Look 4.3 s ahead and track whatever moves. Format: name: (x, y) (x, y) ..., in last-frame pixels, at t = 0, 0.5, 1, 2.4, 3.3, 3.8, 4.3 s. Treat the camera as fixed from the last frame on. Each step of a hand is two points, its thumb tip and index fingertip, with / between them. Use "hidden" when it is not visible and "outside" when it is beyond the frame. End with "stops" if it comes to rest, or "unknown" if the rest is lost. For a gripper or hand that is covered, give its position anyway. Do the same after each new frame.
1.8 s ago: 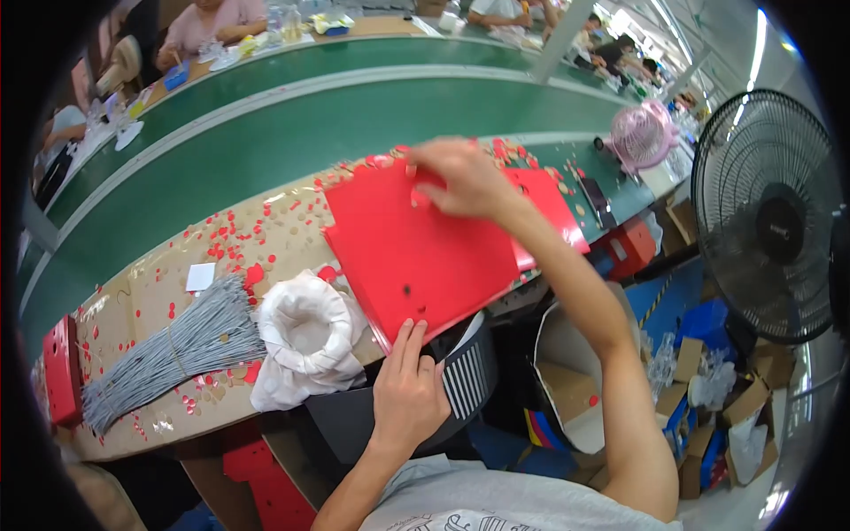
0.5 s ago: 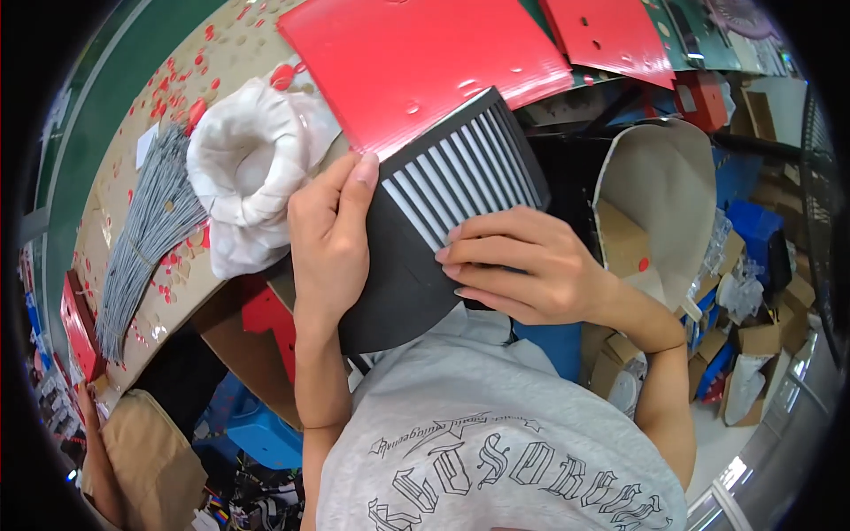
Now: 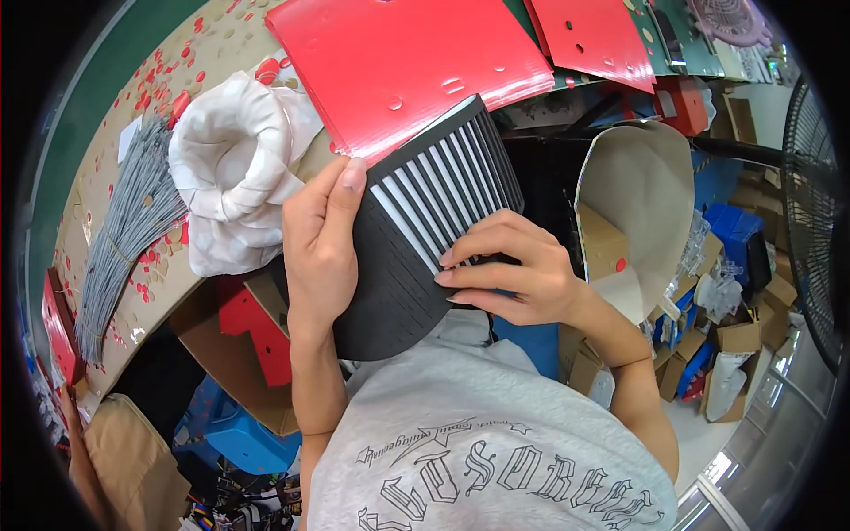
black sheet of adhesive foam strips: (405, 239) (415, 272) (434, 225) (441, 217) (447, 256) (413, 218) (410, 224)
glossy red die-cut card: (405, 60) (405, 60) (405, 60) (405, 60) (588, 14) stops
left hand: (353, 161)/(362, 196) (402, 224)/(388, 228) (434, 183)/(414, 174) (433, 176)/(416, 161) (422, 211)/(411, 218) (363, 166)/(364, 176) (360, 160)/(363, 187)
right hand: (458, 294)/(459, 282) (482, 168)/(485, 153) (389, 79)/(389, 75) outside outside (497, 62)/(471, 17) (460, 253)/(455, 234)

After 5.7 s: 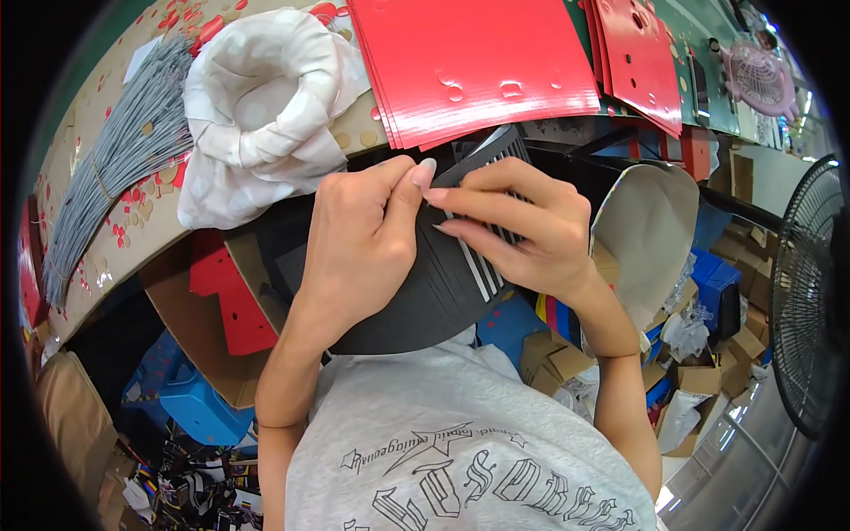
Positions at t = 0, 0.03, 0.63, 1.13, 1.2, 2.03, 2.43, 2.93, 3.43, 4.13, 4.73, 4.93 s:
black sheet of adhesive foam strips: (432, 265) (431, 267) (450, 243) (461, 213) (464, 209) (462, 198) (465, 199) (468, 200) (463, 205) (483, 232) (457, 247) (436, 226)
glossy red die-cut card: (471, 60) (471, 60) (471, 60) (471, 60) (471, 60) (471, 60) (471, 60) (471, 60) (472, 24) (695, 15) (641, 49) (641, 49)
left hand: (423, 170)/(400, 205) (423, 169)/(400, 204) (456, 184)/(436, 177) (455, 170)/(438, 165) (455, 169)/(439, 159) (450, 168)/(438, 154) (453, 172)/(440, 156) (454, 171)/(442, 157) (455, 169)/(438, 164) (455, 198)/(446, 199) (425, 169)/(404, 193) (398, 131)/(384, 154)
right hand: (446, 229)/(440, 205) (446, 227)/(438, 201) (457, 50)/(455, 48) (441, 60)/(442, 54) (439, 56)/(440, 49) outside outside outside outside unknown

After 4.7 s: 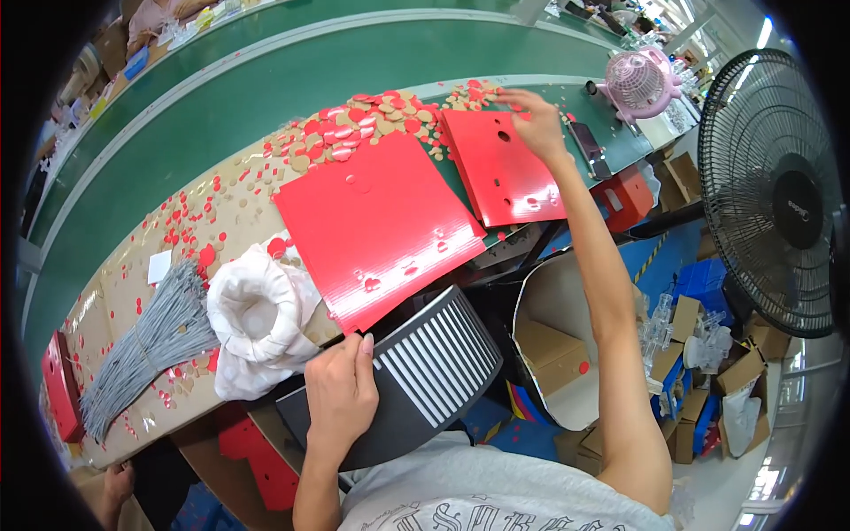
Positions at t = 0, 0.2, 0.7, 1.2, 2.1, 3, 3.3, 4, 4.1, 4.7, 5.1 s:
black sheet of adhesive foam strips: (405, 385) (387, 375) (376, 398) (379, 395) (392, 361) (393, 352) (393, 355) (396, 354) (396, 355) (397, 360) (387, 392)
glossy red die-cut card: (379, 226) (379, 226) (379, 226) (379, 226) (379, 226) (379, 226) (379, 226) (379, 226) (379, 226) (389, 196) (530, 121)
left hand: (368, 341)/(361, 359) (344, 322)/(342, 336) (356, 335)/(352, 357) (356, 337)/(350, 359) (379, 325)/(369, 329) (381, 328)/(372, 330) (385, 328)/(373, 330) (388, 324)/(378, 330) unknown
right hand: (510, 112)/(496, 96) (410, 301)/(384, 284) (390, 374)/(379, 363) (390, 378)/(382, 367) (354, 254)/(355, 247) (362, 197)/(359, 180) (363, 171)/(353, 154) (367, 172)/(352, 141) (377, 175)/(356, 146) (386, 119)/(372, 87) (529, 88)/(517, 69)

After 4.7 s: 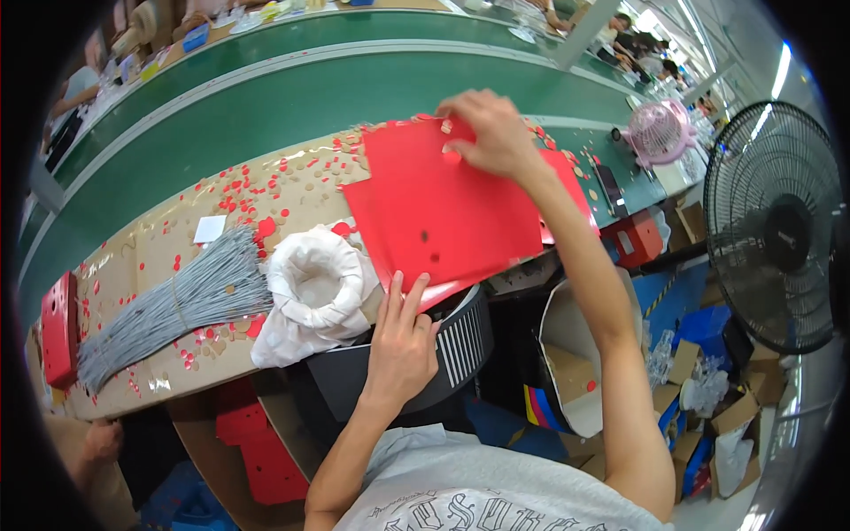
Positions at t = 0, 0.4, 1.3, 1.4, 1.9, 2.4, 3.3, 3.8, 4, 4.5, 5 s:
black sheet of adhesive foam strips: (438, 352) (429, 378) (414, 363) (413, 367) (426, 364) (435, 394) (436, 349) (439, 349) (441, 344) stops
glossy red die-cut card: (452, 206) (567, 161) (542, 193) stops
left hand: (431, 324)/(421, 328) (415, 336)/(408, 339) (388, 307)/(378, 335) (388, 312)/(378, 338) (392, 317)/(382, 342) (427, 355)/(416, 366) (426, 323)/(415, 323) (429, 322)/(419, 321) (430, 323)/(421, 322) stops
right hand: (455, 140)/(449, 110) (568, 132)/(559, 114) (432, 359)/(426, 341) (434, 368)/(425, 346) (437, 369)/(442, 355) (469, 300)/(474, 291) (407, 250)/(409, 247) (408, 245)/(406, 235) (425, 213)/(415, 187) (424, 189)/(418, 175) (416, 176)/(409, 163)

